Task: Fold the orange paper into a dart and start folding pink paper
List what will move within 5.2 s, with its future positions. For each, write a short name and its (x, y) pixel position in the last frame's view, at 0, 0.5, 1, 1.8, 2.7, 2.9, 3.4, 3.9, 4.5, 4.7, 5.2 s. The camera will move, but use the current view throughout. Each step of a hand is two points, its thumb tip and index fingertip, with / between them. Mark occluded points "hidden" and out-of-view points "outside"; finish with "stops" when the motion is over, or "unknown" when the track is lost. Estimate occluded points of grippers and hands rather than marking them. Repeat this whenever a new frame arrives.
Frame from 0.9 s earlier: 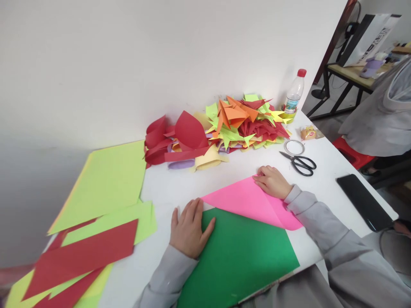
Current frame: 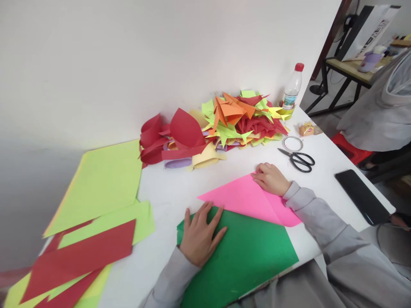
left hand: (222, 226)/(224, 207) (228, 229)/(227, 207) (240, 237)/(239, 213) (253, 249)/(257, 223) (271, 256)/(277, 229) (275, 254)/(282, 230) (275, 258)/(277, 229) (253, 242)/(251, 220) (263, 261)/(270, 232) (263, 260)/(268, 230) (241, 228)/(233, 205)
right hand: (253, 179)/(253, 178) (253, 179)/(252, 179) (253, 179)/(253, 179) (253, 179)/(253, 179) (252, 179)/(253, 179) (252, 179)/(253, 179) (252, 179)/(253, 179) (252, 179)/(252, 177) (250, 186)/(252, 176) (249, 188)/(252, 176) (249, 192)/(251, 170)

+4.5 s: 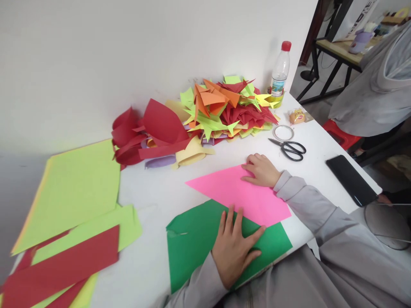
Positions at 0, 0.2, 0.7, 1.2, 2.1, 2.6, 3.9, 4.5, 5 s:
pink paper sheet: (240, 192) (239, 191) (241, 192) (241, 193) (242, 193) (239, 182) (218, 167) (229, 170) (233, 168)
left hand: (258, 251)/(263, 223) (258, 250)/(261, 221) (234, 222)/(225, 200) (208, 196)/(192, 185) (204, 195)/(193, 185) (219, 202)/(228, 196) (207, 191)/(217, 184) (229, 198)/(238, 191) (223, 194)/(229, 192)
right hand: (241, 179)/(243, 169) (241, 181)/(243, 169) (240, 185)/(241, 163) (241, 185)/(242, 164) (241, 185)/(242, 164) (242, 176)/(241, 159) (253, 178)/(257, 180) (235, 191)/(235, 191) (241, 188)/(238, 186)

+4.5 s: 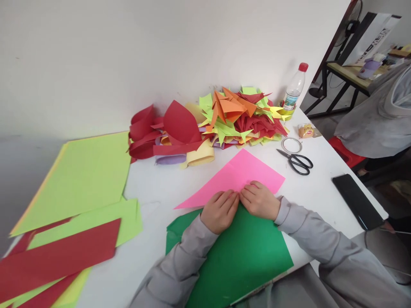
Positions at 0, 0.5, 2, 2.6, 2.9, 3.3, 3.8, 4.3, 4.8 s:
pink paper sheet: (236, 176) (241, 174) (244, 172) (245, 171) (244, 171) (244, 171) (236, 178) (236, 177) (251, 168)
left hand: (233, 204)/(243, 198) (228, 200)/(234, 198) (203, 184)/(204, 186) (193, 183)/(195, 190) (192, 184)/(191, 195) (184, 184)/(181, 197) (236, 203)/(242, 203) (233, 202)/(238, 203) (202, 190)/(206, 192)
right hand: (241, 198)/(240, 198) (246, 195)/(244, 193) (251, 191)/(251, 192) (251, 191)/(255, 195) (253, 190)/(257, 194) (253, 188)/(258, 193) (242, 202)/(243, 203) (243, 200)/(241, 201) (259, 185)/(253, 185)

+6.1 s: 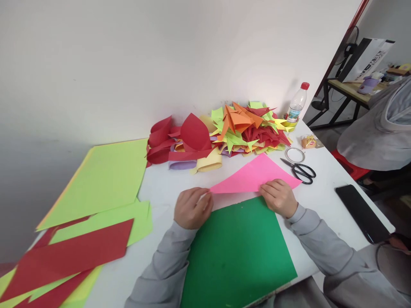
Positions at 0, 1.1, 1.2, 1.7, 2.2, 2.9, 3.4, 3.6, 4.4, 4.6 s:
pink paper sheet: (256, 175) (228, 181) (228, 182) (233, 185) (248, 179) (250, 178) (226, 181) (236, 190) (247, 213) (248, 214)
left hand: (212, 196)/(215, 195) (227, 201)/(233, 201) (227, 201)/(233, 200) (242, 210)/(246, 209) (217, 199)/(221, 198) (211, 199)/(216, 195) (215, 200)/(226, 197) (225, 207)/(233, 210) (216, 200)/(226, 203) (233, 214)/(237, 208)
right hand: (262, 192)/(257, 192) (265, 192)/(267, 194) (266, 190)/(265, 192) (245, 208)/(246, 210) (259, 196)/(255, 196) (258, 197)/(255, 197) (267, 193)/(266, 197) (277, 180)/(273, 181) (269, 186)/(266, 187) (266, 191)/(263, 188)

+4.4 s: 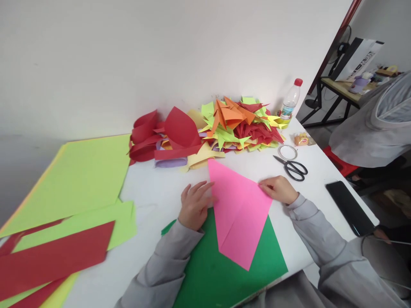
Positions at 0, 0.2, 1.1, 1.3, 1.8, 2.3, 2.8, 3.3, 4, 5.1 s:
pink paper sheet: (239, 211) (240, 212) (249, 221) (245, 217) (245, 210) (246, 203) (246, 195) (242, 188) (241, 194) (244, 195)
left hand: (206, 199)/(217, 201) (224, 213)/(228, 207) (223, 244)/(227, 218) (224, 244)/(229, 221) (235, 265)/(248, 236) (219, 228)/(227, 220) (226, 207)/(226, 206) (227, 209)/(226, 191) (251, 243)/(249, 223) (258, 251)/(251, 224)

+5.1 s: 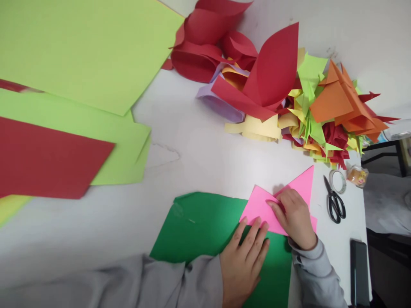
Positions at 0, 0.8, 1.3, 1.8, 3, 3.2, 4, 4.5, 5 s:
pink paper sheet: (279, 205) (277, 204) (278, 207) (279, 207) (277, 193) (275, 186) (274, 181) (278, 182) (277, 183)
left hand: (266, 274)/(270, 240) (266, 278)/(270, 240) (263, 262)/(271, 226) (263, 242)/(263, 220) (251, 213)/(273, 214) (247, 204)/(272, 206) (253, 205)/(270, 196) (252, 208)/(265, 199) (249, 208)/(258, 201)
right hand: (269, 200)/(275, 207) (268, 201)/(275, 205) (269, 201)/(276, 202) (306, 213)/(302, 205) (295, 216)/(295, 209) (290, 220)/(287, 216) (284, 222)/(276, 218) (282, 226)/(274, 222) (281, 224)/(272, 219)

